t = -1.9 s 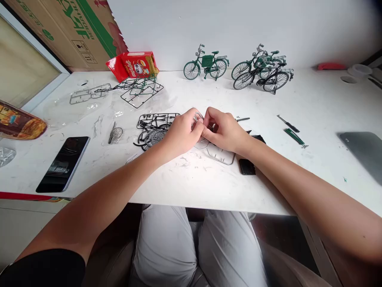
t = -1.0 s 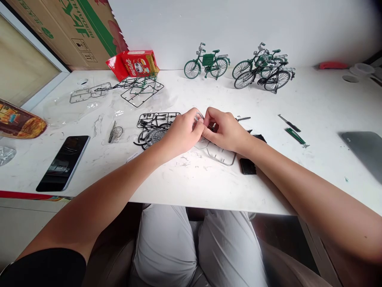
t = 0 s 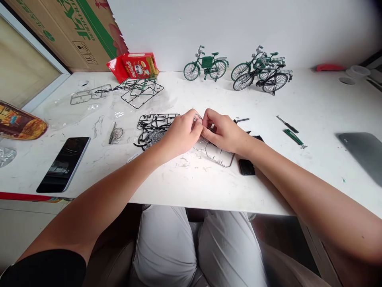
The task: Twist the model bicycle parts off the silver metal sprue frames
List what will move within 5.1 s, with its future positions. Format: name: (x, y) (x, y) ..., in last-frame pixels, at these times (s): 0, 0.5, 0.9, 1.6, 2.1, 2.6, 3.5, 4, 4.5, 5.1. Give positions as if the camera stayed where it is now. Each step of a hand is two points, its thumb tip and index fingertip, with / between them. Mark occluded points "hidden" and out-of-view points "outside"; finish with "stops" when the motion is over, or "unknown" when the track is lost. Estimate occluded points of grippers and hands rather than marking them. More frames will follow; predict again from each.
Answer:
silver metal sprue frame: (213, 147) (206, 121) (207, 116) (208, 117) (208, 118) (206, 120) (202, 113) (202, 110) (206, 111) (205, 116)
left hand: (199, 122)/(200, 126) (198, 103)/(201, 111) (199, 101)/(198, 108) (206, 103)/(205, 102) (208, 105)/(203, 107) (203, 105)/(203, 109) (189, 90)/(191, 103) (203, 100)/(194, 108) (204, 98)/(202, 113) (200, 92)/(203, 107)
right hand: (198, 131)/(206, 130) (208, 112)/(206, 112) (209, 107)/(215, 113) (209, 109)/(209, 102) (210, 109)/(208, 108) (206, 112)/(206, 107) (209, 107)/(210, 107) (211, 108)/(217, 114) (216, 105)/(219, 108) (216, 104)/(209, 100)

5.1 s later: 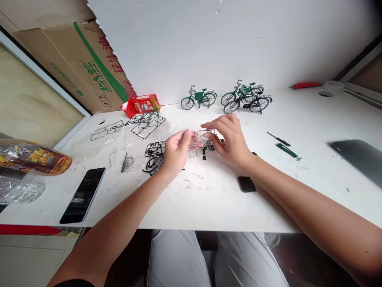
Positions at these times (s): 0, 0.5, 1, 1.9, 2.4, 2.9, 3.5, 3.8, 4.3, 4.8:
silver metal sprue frame: (200, 143) (199, 145) (199, 146) (199, 146) (198, 126) (195, 133) (193, 132) (194, 131) (193, 133) (196, 134)
left hand: (193, 127)/(198, 135) (196, 129)/(201, 138) (199, 133)/(207, 137) (191, 127)/(197, 137) (197, 128)/(201, 131) (200, 135)/(198, 139) (197, 130)/(195, 137) (197, 131)/(197, 137) (198, 130)/(195, 137) (203, 136)/(198, 139)
right hand: (208, 133)/(201, 130) (201, 138)/(198, 136) (203, 135)/(200, 130) (210, 133)/(199, 135) (212, 124)/(212, 129) (202, 135)/(205, 143) (202, 134)/(203, 142) (200, 139)/(205, 132) (205, 132)/(206, 139) (202, 139)/(216, 149)

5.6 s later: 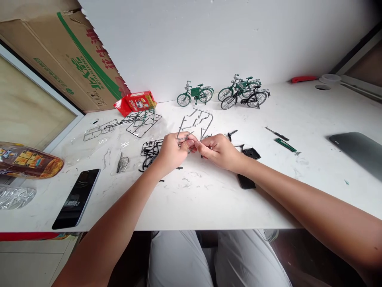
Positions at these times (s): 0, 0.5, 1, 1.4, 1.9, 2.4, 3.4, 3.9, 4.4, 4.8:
left hand: (193, 141)/(197, 146) (188, 137)/(191, 141) (198, 136)/(195, 131) (195, 129)/(193, 122) (199, 136)/(197, 132) (196, 133)/(191, 131) (197, 136)/(192, 133) (200, 140)/(192, 137) (194, 138)/(187, 138) (194, 132)/(190, 135)
right hand: (194, 143)/(209, 158) (195, 142)/(205, 154) (200, 133)/(201, 135) (204, 130)/(201, 135) (204, 129)/(201, 132) (205, 132)/(198, 135) (201, 136)/(197, 131) (201, 137)/(195, 138) (198, 141)/(195, 135) (201, 138)/(195, 142)

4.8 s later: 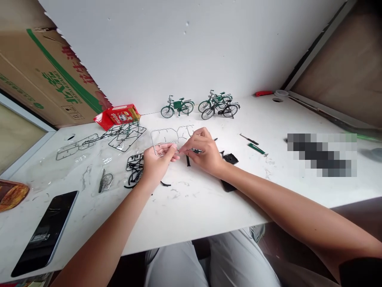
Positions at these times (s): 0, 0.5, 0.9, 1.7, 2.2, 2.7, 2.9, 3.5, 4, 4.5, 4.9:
silver metal sprue frame: (175, 140) (180, 140) (180, 140) (173, 136) (179, 139) (183, 144) (180, 141) (179, 141) (175, 138) (179, 139) (179, 140)
left hand: (178, 144)/(175, 146) (181, 145)/(184, 146) (183, 146)/(185, 151) (177, 141)/(180, 143) (180, 144)/(182, 144) (184, 149)/(183, 145) (184, 147)/(183, 147) (184, 147)/(184, 150) (178, 142)/(180, 144) (181, 145)/(180, 142) (184, 147)/(180, 141)
right hand: (185, 148)/(180, 152) (186, 144)/(181, 148) (192, 150)/(188, 155) (180, 153)/(178, 150) (178, 154)/(180, 150) (189, 147)/(185, 156) (193, 150)/(186, 158) (193, 151)/(186, 158) (182, 148)/(178, 146) (178, 154)/(181, 150) (182, 147)/(181, 149)

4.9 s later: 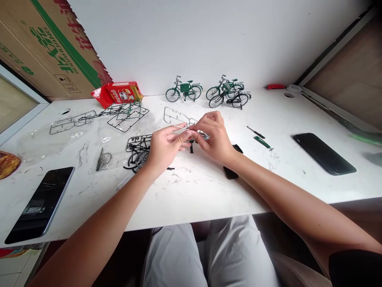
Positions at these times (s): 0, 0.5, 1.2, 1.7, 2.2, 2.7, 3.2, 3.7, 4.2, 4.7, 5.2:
left hand: (193, 131)/(186, 125) (192, 135)/(186, 128) (190, 135)/(187, 131) (188, 134)/(190, 131) (187, 135)/(189, 130) (188, 128)/(187, 128) (189, 129)/(190, 130) (195, 130)/(192, 139) (189, 128)/(188, 134) (187, 128)/(186, 131) (191, 130)/(189, 132)
right hand: (189, 131)/(187, 133) (193, 130)/(187, 136) (186, 137)/(189, 134) (190, 132)/(191, 129) (186, 139)/(190, 133) (185, 138)/(187, 130) (184, 139)/(187, 138) (195, 137)/(191, 146) (188, 136)/(187, 142) (182, 143)/(185, 141) (184, 139)/(186, 139)

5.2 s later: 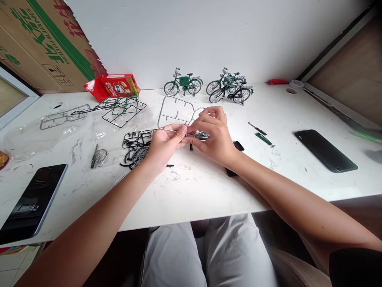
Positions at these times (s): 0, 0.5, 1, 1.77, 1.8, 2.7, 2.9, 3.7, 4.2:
left hand: (191, 125)/(188, 128) (191, 125)/(188, 130) (194, 130)/(188, 129) (192, 131)/(190, 129) (192, 131)/(190, 129) (188, 133)/(186, 131) (188, 133)/(185, 131) (189, 131)/(185, 131) (194, 130)/(186, 132)
right hand: (183, 135)/(185, 134) (189, 128)/(186, 133) (190, 126)/(190, 136) (194, 122)/(191, 136) (194, 123)/(191, 136) (187, 130)/(188, 141) (187, 130)/(188, 142) (186, 132)/(186, 138) (190, 126)/(190, 126)

